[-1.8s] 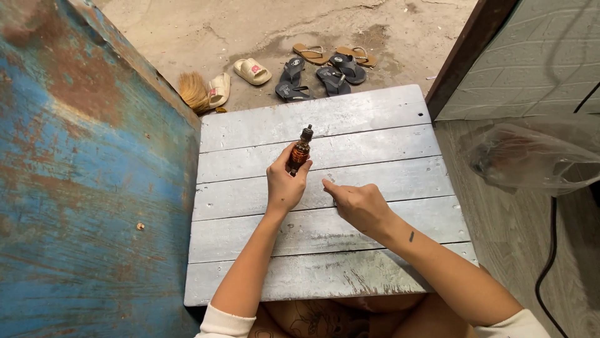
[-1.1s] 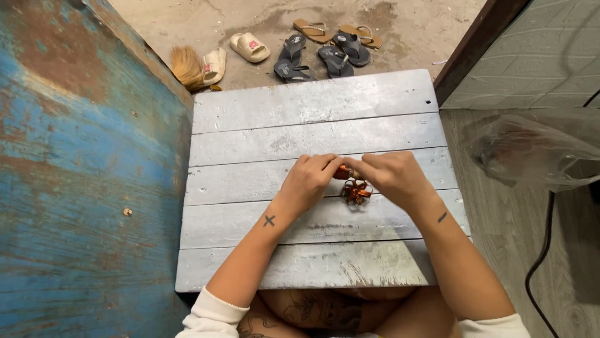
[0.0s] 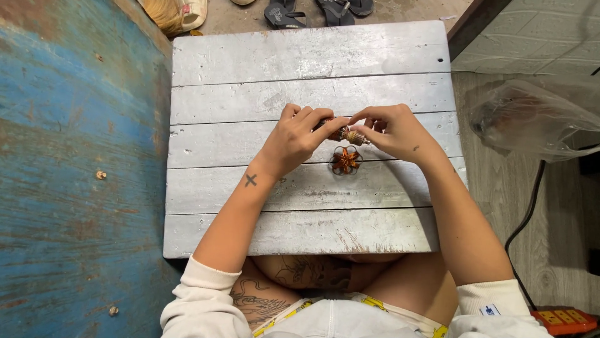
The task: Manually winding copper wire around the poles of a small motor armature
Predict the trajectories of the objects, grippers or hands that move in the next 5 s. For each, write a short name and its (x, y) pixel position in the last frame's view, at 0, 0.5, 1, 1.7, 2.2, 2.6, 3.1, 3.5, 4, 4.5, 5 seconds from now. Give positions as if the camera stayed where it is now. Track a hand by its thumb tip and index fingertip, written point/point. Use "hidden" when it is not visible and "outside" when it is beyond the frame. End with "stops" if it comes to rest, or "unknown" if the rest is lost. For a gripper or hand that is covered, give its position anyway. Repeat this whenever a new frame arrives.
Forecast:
copper-wound motor armature: (337, 133) (326, 111) (323, 113) (312, 104) (350, 139) (355, 145) (341, 135) (332, 126) (322, 109) (322, 108) (310, 108)
left hand: (329, 119)/(348, 112) (331, 123)/(337, 93) (331, 131)/(325, 101) (292, 107)/(315, 91) (333, 121)/(357, 105) (348, 131)/(361, 121) (332, 123)/(344, 115) (327, 117)/(336, 107) (328, 121)/(329, 94) (309, 114)/(314, 90) (285, 107)/(304, 89)
right hand: (361, 126)/(352, 121) (353, 129)/(339, 115) (344, 138)/(340, 140) (333, 153)/(324, 142) (368, 113)/(364, 116) (361, 122)/(350, 123) (362, 124)/(354, 120) (362, 142)/(349, 100) (347, 134)/(334, 117) (335, 138)/(330, 137) (351, 122)/(336, 122)

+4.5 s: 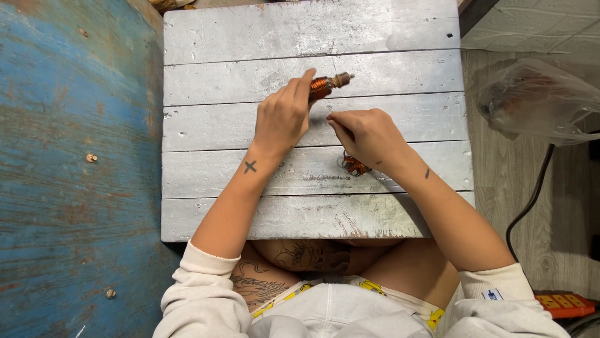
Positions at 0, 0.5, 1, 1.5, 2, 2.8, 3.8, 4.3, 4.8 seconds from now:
copper-wound motor armature: (321, 87) (308, 87) (356, 121) (330, 86) (332, 102) (321, 78) (331, 98) (296, 64) (327, 103)
left hand: (306, 94)/(312, 68) (281, 86)/(301, 66) (351, 109)/(354, 104) (313, 80)/(325, 69) (323, 88)/(328, 86) (321, 85)/(311, 56) (336, 110)/(337, 82) (304, 78)/(293, 54) (318, 99)/(326, 88)
right hand: (334, 119)/(329, 119) (351, 103)/(335, 102) (365, 91)/(364, 95) (333, 126)/(342, 127) (362, 99)/(351, 106) (324, 123)/(328, 125) (350, 105)/(354, 125) (332, 116)/(339, 124) (352, 100)/(338, 101)

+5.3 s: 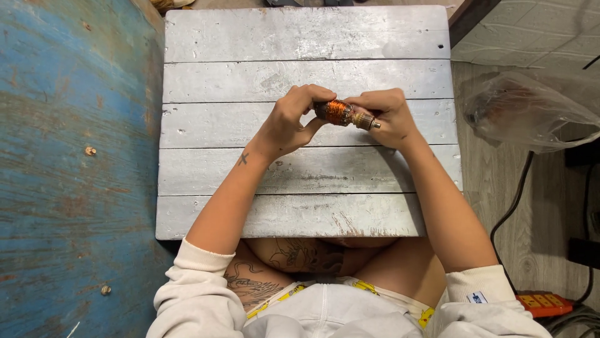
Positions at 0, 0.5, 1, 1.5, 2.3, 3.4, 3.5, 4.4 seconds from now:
copper-wound motor armature: (337, 113) (322, 96) (342, 130) (333, 104) (318, 103) (312, 85) (304, 76) (263, 54)
left hand: (334, 117)/(335, 99) (311, 102)/(314, 86) (334, 133)/(337, 116) (329, 108)/(332, 90) (292, 101)/(307, 93) (324, 101)/(316, 62) (319, 95)/(314, 63) (279, 63)/(265, 44)
right hand: (352, 108)/(341, 105) (343, 118)/(330, 116) (356, 107)/(346, 99) (341, 121)/(341, 124) (327, 143)/(320, 139) (327, 131)/(310, 120) (325, 135)/(307, 123) (321, 124)/(309, 127)

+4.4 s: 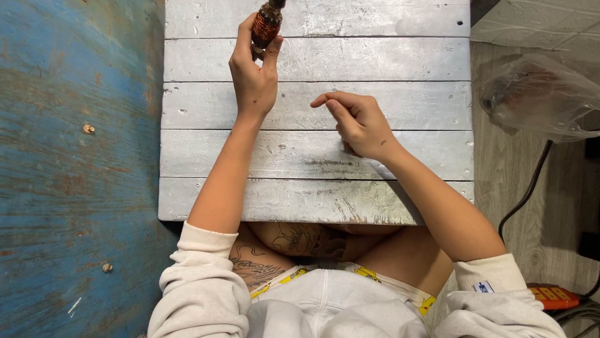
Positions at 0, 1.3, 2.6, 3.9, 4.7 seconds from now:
copper-wound motor armature: (266, 25) (221, 27) (306, 49) (329, 74) (312, 68)
flower-shaped copper wire spool: (349, 146) (346, 127) (413, 58) stops
left hand: (283, 36)/(268, 14) (235, 30)/(235, 26) (316, 66)/(314, 42) (328, 80)/(325, 59) (293, 77)/(297, 66)
right hand: (327, 104)/(313, 108) (335, 138)/(350, 109) (324, 88)/(319, 73) (348, 91)/(352, 92) (342, 103)/(326, 114)

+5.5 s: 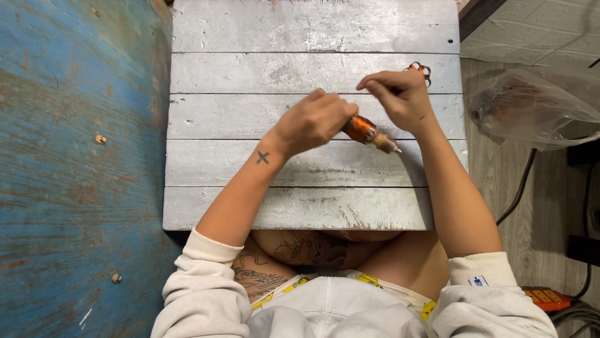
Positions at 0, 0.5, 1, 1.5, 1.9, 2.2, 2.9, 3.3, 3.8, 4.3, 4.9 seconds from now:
copper-wound motor armature: (361, 130) (327, 93) (354, 120) (328, 85) (329, 85) (329, 99) (337, 104) (324, 84) (321, 82) (336, 106) (357, 106)
left hand: (347, 109)/(351, 109) (323, 91)/(316, 80) (341, 107)/(345, 99) (322, 87)/(319, 75) (318, 96)/(316, 79) (315, 97)/(319, 88) (325, 97)/(327, 88) (322, 97)/(321, 80) (310, 88)/(311, 70) (333, 110)/(334, 90) (344, 105)/(348, 84)
right hand: (366, 82)/(359, 86) (330, 123)/(333, 130) (367, 80)/(364, 81) (338, 110)/(329, 111) (327, 117)/(324, 119) (339, 104)/(332, 104) (353, 113)/(336, 108) (336, 114)/(341, 125) (333, 123)/(333, 123) (347, 101)/(340, 100) (370, 84)/(362, 85)

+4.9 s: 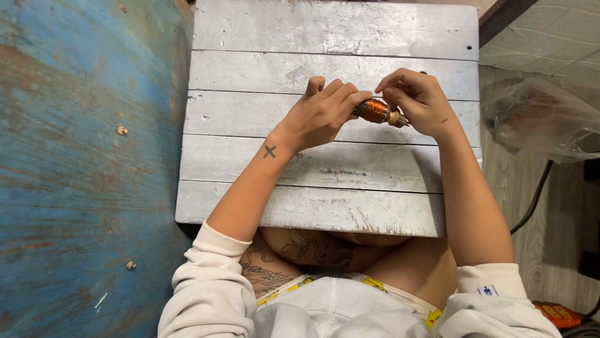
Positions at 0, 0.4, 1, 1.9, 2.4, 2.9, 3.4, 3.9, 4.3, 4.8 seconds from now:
copper-wound motor armature: (375, 111) (388, 124) (352, 69) (339, 69) (371, 103) (383, 116) (342, 67) (362, 97) (373, 102) (356, 100)
left hand: (362, 110)/(367, 89) (375, 126)/(384, 102) (335, 76)/(340, 54) (326, 76)/(324, 56) (355, 107)/(359, 85) (370, 119)/(377, 96) (331, 82)/(333, 59) (349, 103)/(349, 86) (363, 108)/(372, 97) (350, 106)/(343, 90)
right hand: (388, 89)/(380, 90) (393, 75)/(383, 76) (352, 122)/(350, 119) (351, 125)/(348, 125) (390, 88)/(379, 91) (389, 105)/(381, 105) (376, 108)/(373, 110) (394, 86)/(388, 79) (392, 107)/(388, 112) (383, 114)/(380, 118)

